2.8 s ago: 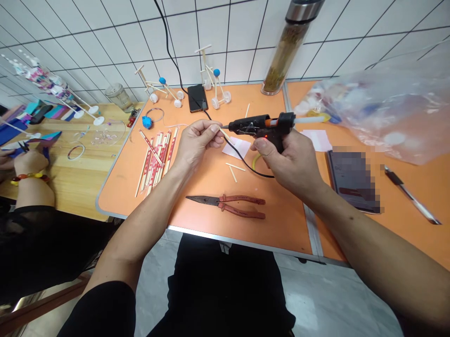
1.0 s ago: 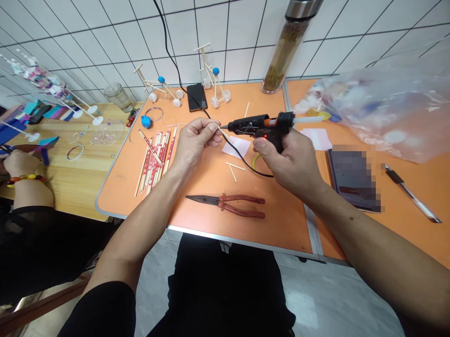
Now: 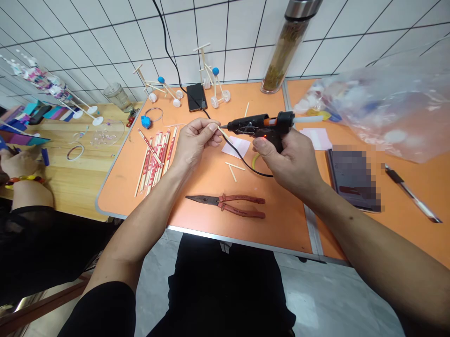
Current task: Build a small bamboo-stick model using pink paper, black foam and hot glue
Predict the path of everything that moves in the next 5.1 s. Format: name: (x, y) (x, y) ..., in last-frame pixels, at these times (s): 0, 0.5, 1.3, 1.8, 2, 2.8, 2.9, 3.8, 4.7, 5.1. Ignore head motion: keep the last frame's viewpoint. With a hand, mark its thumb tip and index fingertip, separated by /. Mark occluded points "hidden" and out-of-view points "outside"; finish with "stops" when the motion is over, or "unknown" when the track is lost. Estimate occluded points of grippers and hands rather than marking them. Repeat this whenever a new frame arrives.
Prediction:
bamboo stick piece: (221, 132) (221, 132) (221, 132) (220, 131) (219, 130) (217, 128) (216, 127) (214, 126) stops
left hand: (224, 118)/(217, 126) (225, 118)/(217, 126) (223, 119)/(216, 126) (223, 119)/(216, 125) (223, 118)/(215, 125) (220, 115)/(213, 124) (220, 115)/(213, 124) (216, 114)/(209, 121) (213, 111)/(207, 119) (212, 110)/(206, 119)

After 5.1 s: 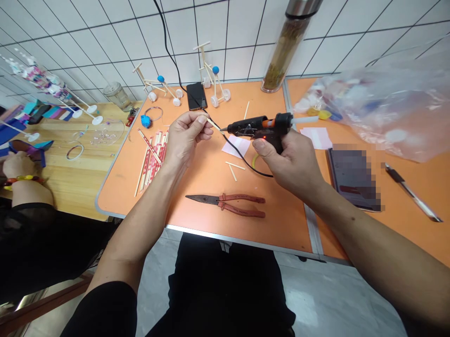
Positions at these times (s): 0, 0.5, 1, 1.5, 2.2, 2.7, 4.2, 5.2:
black hot glue gun: (264, 127) (265, 127) (264, 127) (291, 106) (273, 121) (270, 123) stops
right hand: (252, 139)/(253, 138) (253, 139)/(252, 138) (254, 140)/(253, 139) (281, 111)/(290, 119) (274, 129)/(277, 131) (242, 162)/(241, 167) (245, 177)/(241, 175) (245, 168)/(237, 166)

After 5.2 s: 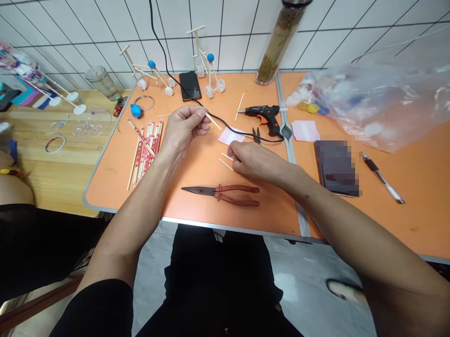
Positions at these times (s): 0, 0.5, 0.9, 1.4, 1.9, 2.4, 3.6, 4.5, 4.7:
bamboo stick piece: (213, 121) (211, 118) (213, 121) (225, 140) (227, 141) (226, 141) (220, 135) (224, 138) (225, 139)
short bamboo stick: (229, 157) (235, 143) (237, 134) (232, 132) (230, 137) (227, 138) (228, 151) stops
short bamboo stick: (226, 164) (226, 164) (226, 164) (226, 164) (226, 164) (226, 164) (223, 165) (228, 136) (227, 137)
left hand: (210, 105)/(205, 113) (208, 102)/(203, 111) (213, 105)/(206, 113) (234, 124)/(221, 129) (232, 126)/(221, 131) (233, 126)/(222, 131) (225, 121)/(216, 128) (232, 124)/(219, 130) (231, 126)/(219, 130)
right hand: (240, 159)/(232, 158) (229, 156)/(239, 153) (231, 146)/(239, 144) (233, 141)/(231, 141) (230, 142)/(231, 144) (226, 143)/(231, 147) (233, 164)/(232, 168) (229, 137)/(228, 138) (228, 140)/(227, 142)

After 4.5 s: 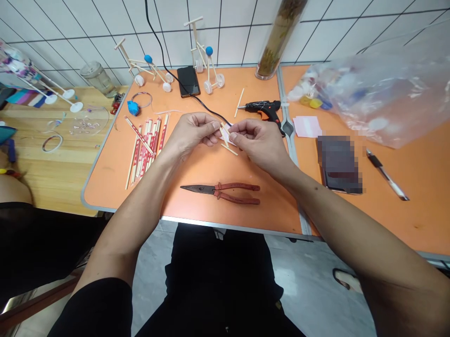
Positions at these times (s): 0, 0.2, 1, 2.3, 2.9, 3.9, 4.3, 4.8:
bamboo stick piece: (223, 136) (224, 137) (213, 125) (215, 130) (219, 136) stops
short bamboo stick: (229, 150) (229, 150) (229, 150) (225, 142) (223, 132) stops
short bamboo stick: (227, 133) (226, 134) (223, 155) (214, 144) stops
left hand: (231, 121)/(218, 127) (230, 123)/(218, 127) (213, 109)/(204, 115) (218, 116)/(208, 122) (224, 122)/(215, 127) stops
right hand: (228, 135)/(227, 135) (227, 137)/(226, 139) (232, 152)/(230, 158) (236, 143)/(234, 147) (226, 137)/(225, 139) (223, 137)/(224, 140) stops

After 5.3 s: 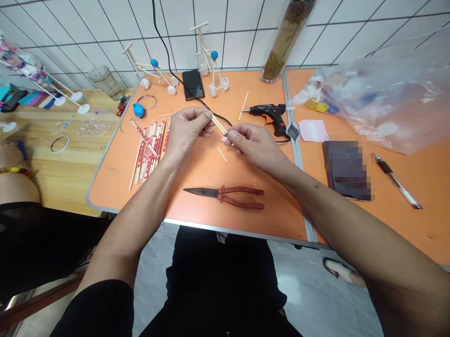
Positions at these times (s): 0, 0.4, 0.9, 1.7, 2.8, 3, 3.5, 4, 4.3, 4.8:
left hand: (213, 111)/(210, 118) (217, 108)/(210, 117) (218, 107)/(212, 118) (217, 108)/(212, 122) (223, 114)/(212, 124) (222, 117)/(211, 126) (220, 116)/(212, 126) (219, 110)/(209, 123) (220, 109)/(209, 122) (222, 111)/(213, 124)
right hand: (223, 129)/(227, 141) (222, 127)/(226, 143) (224, 131)/(227, 141) (230, 134)/(230, 143) (231, 132)/(234, 142) (233, 134)/(234, 142) (231, 132)/(235, 142) (228, 131)/(232, 132) (231, 118)/(233, 134) (226, 118)/(236, 129)

